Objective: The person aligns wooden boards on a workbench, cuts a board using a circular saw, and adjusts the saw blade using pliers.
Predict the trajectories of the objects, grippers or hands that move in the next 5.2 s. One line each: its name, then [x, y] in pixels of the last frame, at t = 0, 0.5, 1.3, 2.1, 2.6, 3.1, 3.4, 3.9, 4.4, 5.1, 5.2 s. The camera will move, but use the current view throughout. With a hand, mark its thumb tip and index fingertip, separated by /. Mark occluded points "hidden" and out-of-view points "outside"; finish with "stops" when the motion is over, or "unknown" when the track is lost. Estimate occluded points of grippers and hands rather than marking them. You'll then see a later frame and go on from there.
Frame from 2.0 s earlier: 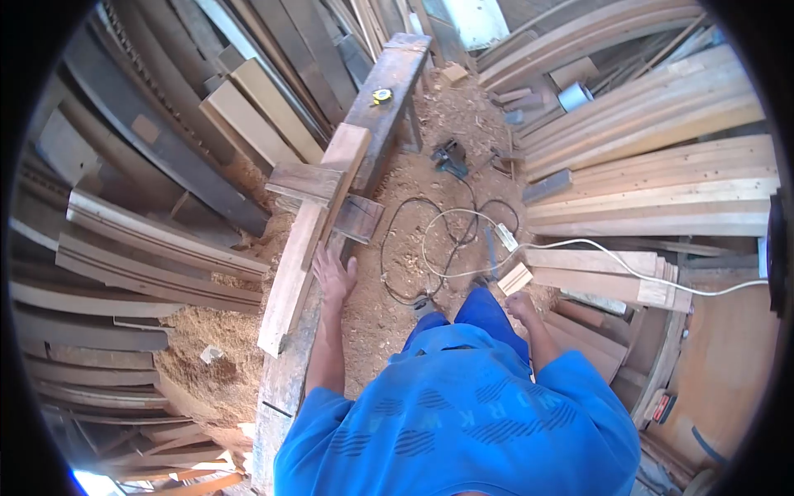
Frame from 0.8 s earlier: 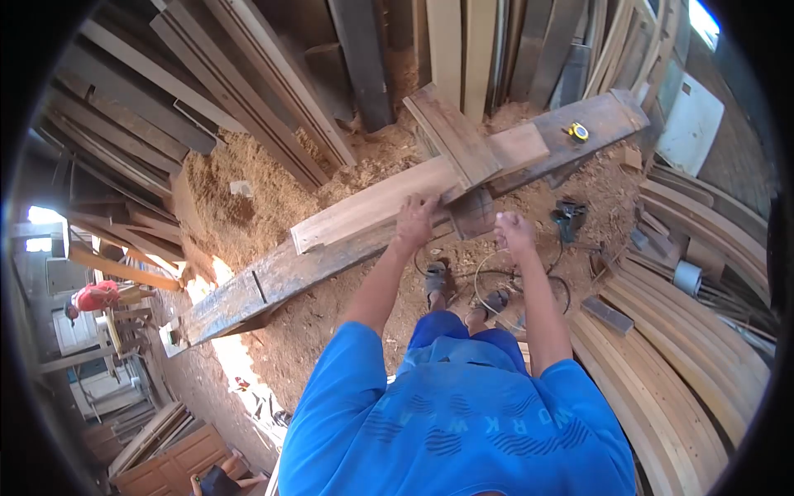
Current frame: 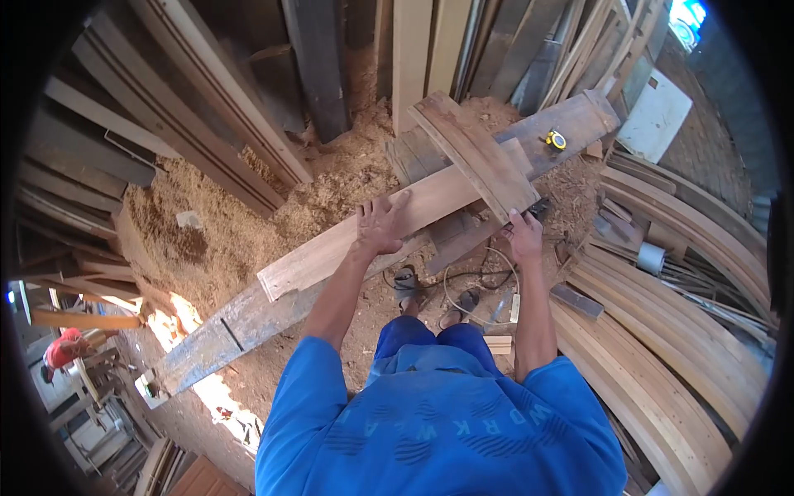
wooden T-shaped cutting guide: [475, 157] [475, 163] [421, 162] [415, 168] [421, 165] stops
left hand: [399, 244]/[406, 194] [399, 246]/[410, 200] [421, 258]/[428, 216] [407, 259]/[418, 227] [419, 255]/[433, 227] [421, 254]/[435, 227] [421, 253]/[434, 227] [420, 252]/[434, 227] [420, 254]/[432, 229] [416, 244]/[430, 228] [417, 244]/[432, 225]
right hand: [513, 211]/[510, 207] [511, 228]/[507, 223] [451, 223]/[449, 222] [474, 228]/[483, 223] [451, 218]/[448, 216] [454, 218]/[450, 216] [455, 217]/[451, 216] [453, 217]/[449, 215] [492, 240]/[486, 244] [506, 251]/[510, 244] [508, 244]/[508, 232]

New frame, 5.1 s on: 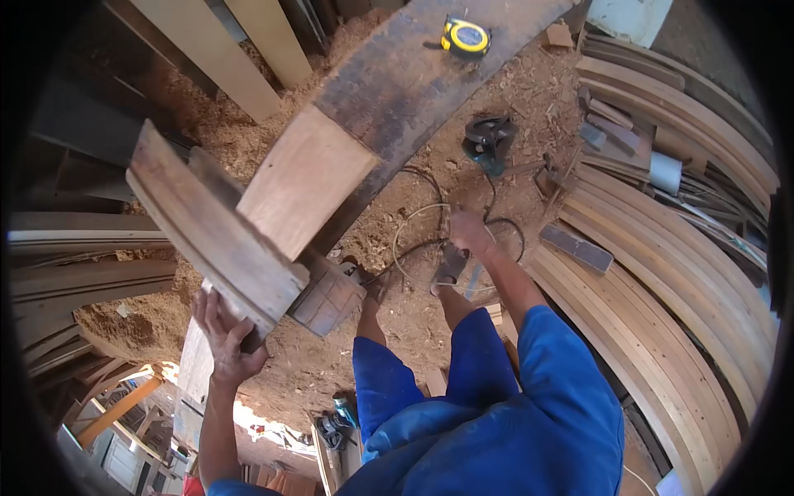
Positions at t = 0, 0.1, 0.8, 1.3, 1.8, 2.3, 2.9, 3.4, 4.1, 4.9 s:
teal circular saw: [489, 141] [489, 141] [490, 164] [467, 276] [466, 303] [454, 370] [338, 469] [296, 404] [312, 418] [317, 418]
left hand: [253, 337]/[250, 323] [256, 336]/[250, 318] [263, 330]/[263, 313] [257, 346]/[252, 324] [258, 355]/[250, 325] [263, 357]/[253, 328] [261, 354]/[253, 324] [261, 354]/[246, 325] [371, 441]/[368, 435] outside
right hand: [451, 228]/[455, 213] [455, 211]/[452, 192] [487, 178]/[488, 174] [465, 300]/[473, 292] [469, 325]/[471, 317] [457, 400]/[466, 380] outside/[350, 474] [300, 443]/[312, 412] [317, 448]/[333, 421] [316, 449]/[324, 418]

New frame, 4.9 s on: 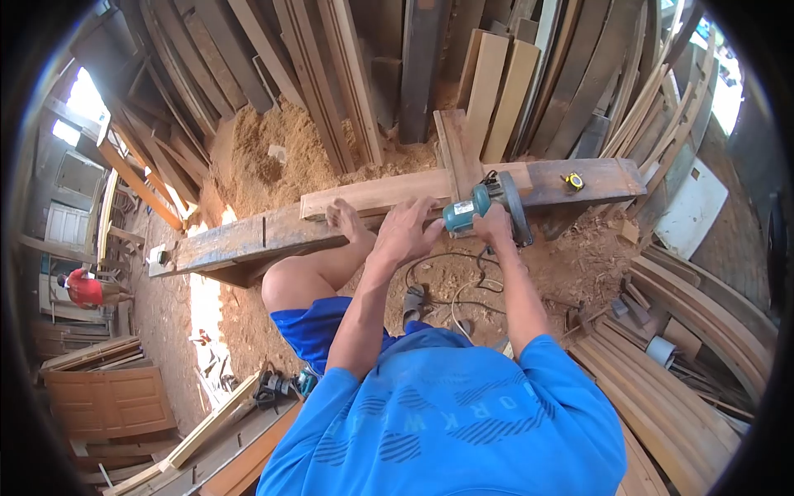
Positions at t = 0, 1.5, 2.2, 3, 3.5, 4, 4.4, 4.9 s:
teal circular saw: [488, 207] [516, 215] [561, 235] [501, 266] [505, 269] [509, 254] [514, 230] [507, 210]
black power cord: [447, 255] hidden [490, 307] [465, 171] stops
left hand: [439, 224]/[431, 206] [476, 146]/[480, 115] [466, 329]/[474, 330] [430, 205]/[441, 174] [426, 202]/[444, 189] [429, 209]/[447, 196] stops
right hand: [475, 215]/[487, 211] [564, 297]/[558, 257] [560, 248]/[570, 239] [495, 267]/[502, 265] [500, 273]/[507, 271] [503, 260]/[509, 256] [507, 243]/[514, 236] [499, 224]/[506, 217]

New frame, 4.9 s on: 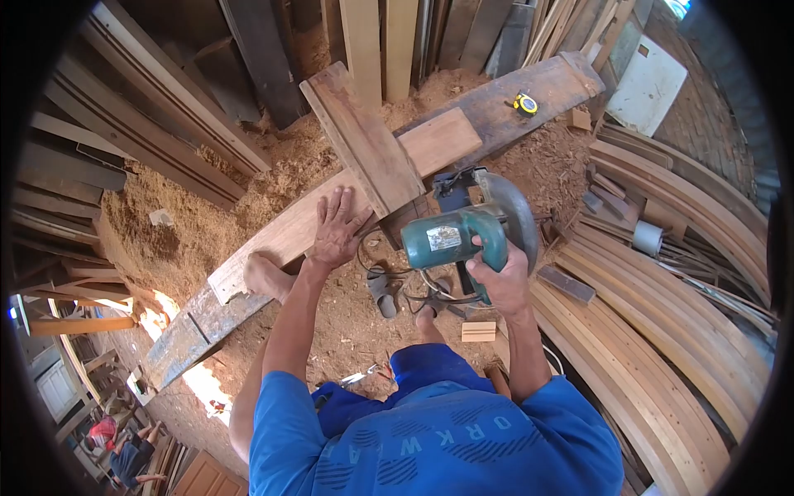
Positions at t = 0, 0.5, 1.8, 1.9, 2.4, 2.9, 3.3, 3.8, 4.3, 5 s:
teal circular saw: [474, 233] [468, 230] [465, 225] [465, 225] [468, 230] [451, 229] stops
left hand: [354, 237]/[370, 208] [351, 236]/[370, 209] [351, 239]/[371, 207] [351, 238]/[371, 208] [351, 239]/[370, 208] [355, 233]/[365, 207] [421, 198]/[413, 183] [413, 195]/[409, 190] [410, 191]/[407, 188] [406, 196]/[400, 194]
right hand: [470, 264]/[475, 242] [467, 261]/[471, 240] [462, 251]/[466, 234] [463, 252]/[467, 233] [466, 260]/[470, 241] [448, 261]/[451, 241] stops

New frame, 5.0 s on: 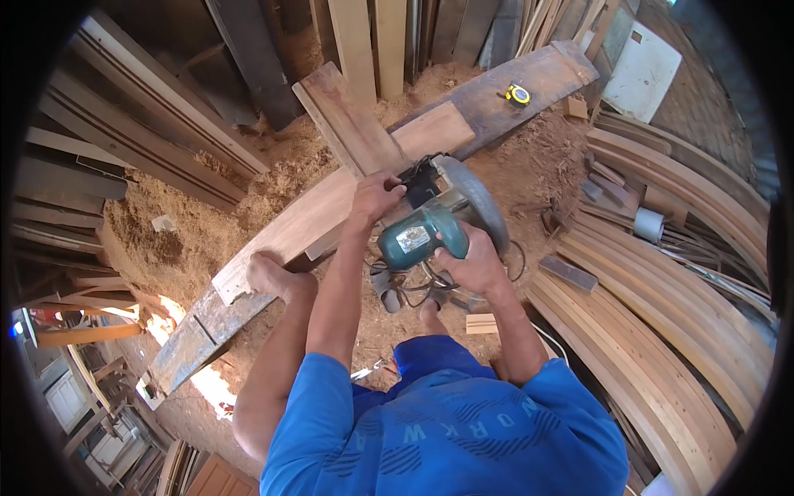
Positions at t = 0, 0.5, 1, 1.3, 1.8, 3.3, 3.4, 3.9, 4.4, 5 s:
teal circular saw: [443, 221] [439, 223] [438, 225] [438, 225] [449, 229] [468, 225] [486, 226] [539, 260] [533, 270] [523, 291]
wooden T-shaped cutting guide: [352, 129] [352, 129] [352, 129] [352, 129] [352, 129] [352, 129] [352, 129] [352, 129] [352, 129] [360, 149]
left hand: [401, 191]/[396, 189] [368, 201]/[343, 175] [348, 241]/[329, 194] [349, 241]/[331, 197] [347, 240]/[332, 198] [349, 239]/[328, 200] [349, 240]/[329, 200] [349, 239]/[329, 199] [350, 242]/[329, 197] [348, 228]/[353, 206]
right hand: [441, 251]/[440, 231] [439, 250]/[440, 227] [438, 251]/[440, 229] [438, 252]/[440, 231] [448, 253]/[450, 236] [481, 242]/[481, 227] [500, 236]/[498, 227] [545, 255]/[544, 261] [541, 263]/[540, 269] [525, 283]/[525, 289]

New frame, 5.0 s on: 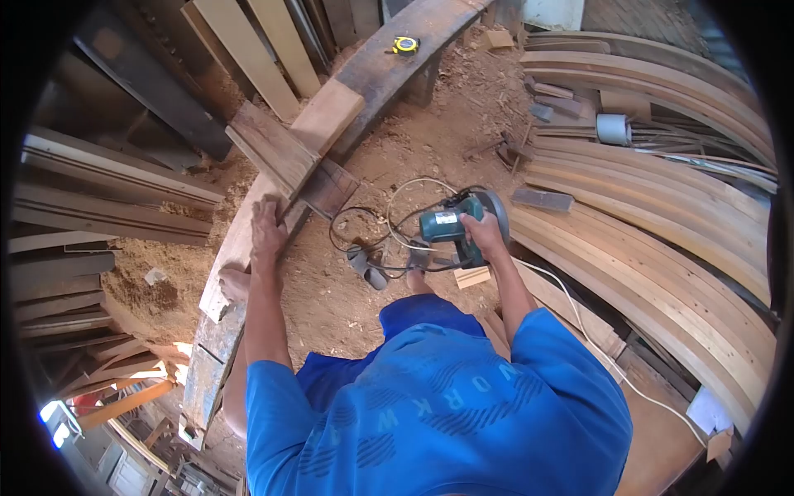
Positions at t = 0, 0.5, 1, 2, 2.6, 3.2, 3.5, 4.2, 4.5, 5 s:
teal circular saw: [464, 224] [477, 228] [483, 236] [489, 368] [473, 378] [490, 381] [486, 377] [486, 370] [487, 369] [489, 379]
wooden T-shaped cutting guide: [273, 150] [271, 167] stops
black power cord: [403, 267] [403, 267] [403, 267] [473, 282] [395, 311] [393, 316] [383, 316] [442, 295] [408, 277] [475, 338]
left hand: [282, 220]/[279, 200] [289, 238]/[270, 219] [296, 242]/[277, 229] [468, 138]/[489, 148] [413, 245]/[410, 255] [406, 254]/[405, 257] [386, 255]/[390, 257] [461, 203]/[475, 208] [420, 202]/[431, 206] [503, 275]/[498, 284]
right hand: [462, 216]/[466, 222] [472, 217]/[477, 224] [479, 225]/[483, 230] [500, 362]/[496, 365] [483, 373]/[479, 375] [500, 379]/[497, 381] [497, 376]/[493, 378] [511, 371]/[497, 370] [511, 370]/[498, 369] [505, 378]/[497, 382]

